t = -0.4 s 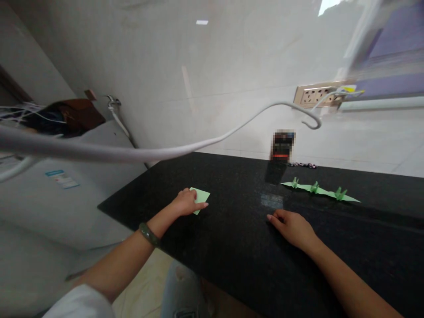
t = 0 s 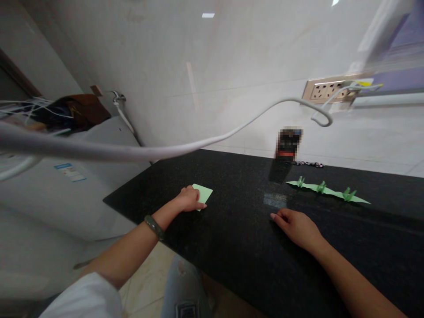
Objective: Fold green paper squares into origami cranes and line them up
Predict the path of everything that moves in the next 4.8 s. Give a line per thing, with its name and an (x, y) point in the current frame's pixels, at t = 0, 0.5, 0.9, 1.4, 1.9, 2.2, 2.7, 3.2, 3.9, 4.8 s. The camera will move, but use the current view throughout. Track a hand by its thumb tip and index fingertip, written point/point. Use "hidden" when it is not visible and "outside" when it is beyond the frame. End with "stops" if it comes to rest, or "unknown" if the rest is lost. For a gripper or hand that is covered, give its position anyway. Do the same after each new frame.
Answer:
green paper square: (200, 195) (200, 194) (201, 194) (225, 187) (310, 204) (289, 214) (281, 207) (286, 205) (285, 208) (285, 209)
left hand: (206, 206)/(198, 200) (209, 206)/(198, 196) (203, 199)/(196, 199) (223, 190)/(219, 194) (283, 198)/(272, 186) (276, 198)/(287, 203) (273, 201)/(283, 202) (284, 217)/(286, 205) (279, 207)/(277, 209) (280, 208)/(277, 211)
right hand: (273, 216)/(281, 227) (273, 216)/(281, 227) (274, 214)/(281, 224) (288, 196)/(277, 209) (312, 203)/(302, 202) (304, 207)/(290, 209) (297, 222)/(290, 220) (296, 213)/(292, 213) (299, 209)/(300, 217) (301, 208)/(300, 218)

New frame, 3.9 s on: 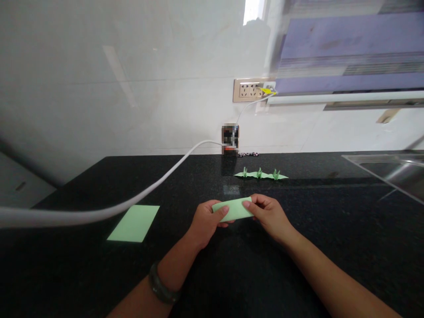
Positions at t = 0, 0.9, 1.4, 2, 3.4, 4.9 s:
green paper square: (233, 209) (234, 210) (234, 210) (237, 218) (231, 210) (237, 216)
left hand: (229, 206)/(229, 207) (230, 207)/(229, 210) (230, 207)/(230, 212) (232, 213)/(235, 208) (228, 206)/(228, 209) (230, 216)/(235, 216)
right hand: (246, 203)/(248, 209) (247, 201)/(248, 210) (247, 202)/(249, 211) (245, 204)/(244, 211) (239, 210)/(241, 215) (242, 216)/(237, 217)

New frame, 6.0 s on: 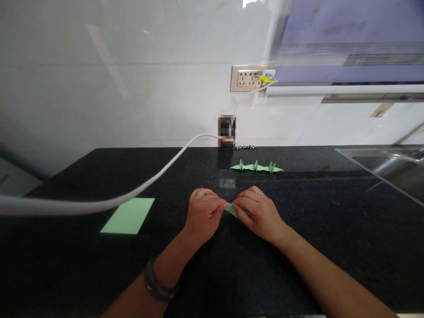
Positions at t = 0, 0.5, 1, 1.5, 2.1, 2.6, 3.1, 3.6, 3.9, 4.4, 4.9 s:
green paper square: (231, 209) (230, 206) (227, 204) (217, 200) (221, 207) (217, 208) (225, 204) (226, 205) stops
left hand: (226, 204)/(227, 206) (223, 201)/(224, 204) (218, 197)/(218, 200) (206, 187)/(207, 190) (214, 189)/(225, 190) (216, 191)/(224, 190) (216, 192)/(232, 197) (235, 208)/(239, 203) stops
right hand: (237, 207)/(234, 207) (241, 203)/(237, 191) (239, 206)/(236, 208) (240, 201)/(239, 207) (231, 206)/(231, 216) (235, 220)/(224, 216) (234, 203)/(236, 209) (234, 203)/(239, 207) (234, 202)/(238, 201) stops

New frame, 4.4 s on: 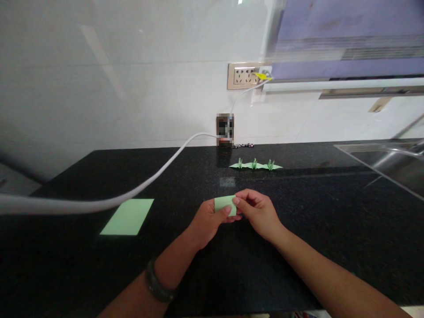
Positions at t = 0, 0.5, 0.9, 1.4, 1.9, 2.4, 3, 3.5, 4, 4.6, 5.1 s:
green paper square: (225, 205) (226, 205) (226, 206) (230, 218) (226, 210) (223, 206) (229, 215) (229, 209) (230, 213) (228, 208) (230, 212)
left hand: (233, 207)/(239, 203) (234, 207)/(238, 203) (234, 207)/(239, 205) (229, 210)/(233, 211) (222, 202)/(225, 205) (219, 198)/(221, 200) (227, 205)/(229, 209) (227, 204)/(228, 199) (227, 205)/(230, 210) (224, 203)/(226, 206) (227, 204)/(228, 207)
right hand: (235, 200)/(235, 201) (235, 200)/(235, 201) (235, 199)/(235, 203) (235, 208)/(234, 214) (239, 204)/(236, 209) (235, 213)/(234, 210) (234, 204)/(232, 209) (237, 207)/(236, 211) (236, 210)/(232, 211) (241, 203)/(235, 205) (236, 203)/(235, 210)

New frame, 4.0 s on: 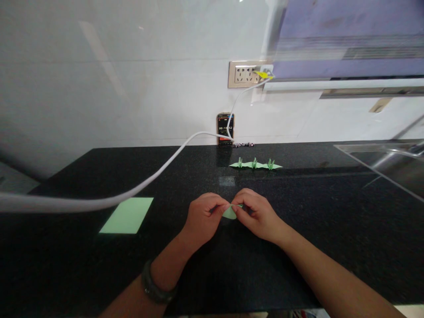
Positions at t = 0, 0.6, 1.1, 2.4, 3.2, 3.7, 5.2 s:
green paper square: (230, 212) (228, 207) (230, 211) (231, 216) (216, 198) (222, 202) (227, 212)
left hand: (228, 204)/(230, 210) (224, 202)/(226, 205) (227, 203)/(228, 206) (227, 204)/(230, 208) (212, 190)/(213, 193) (217, 193)/(218, 195) (224, 204)/(226, 206)
right hand: (236, 209)/(232, 211) (241, 203)/(235, 204) (237, 202)/(235, 209) (234, 202)/(241, 213) (235, 200)/(233, 205) (234, 198)/(232, 201) (234, 204)/(229, 204)

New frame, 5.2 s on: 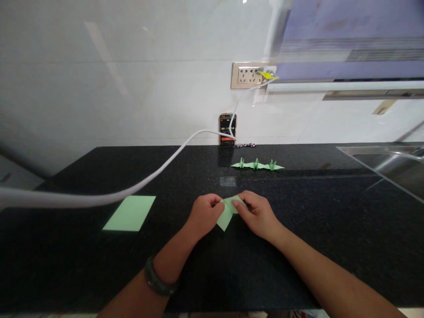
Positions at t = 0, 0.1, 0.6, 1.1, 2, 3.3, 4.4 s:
right hand: (235, 204)/(231, 203) (238, 198)/(233, 201) (241, 201)/(231, 193) (240, 210)/(227, 206) (238, 214)/(225, 209) (237, 212)/(226, 208) (237, 206)/(231, 198)

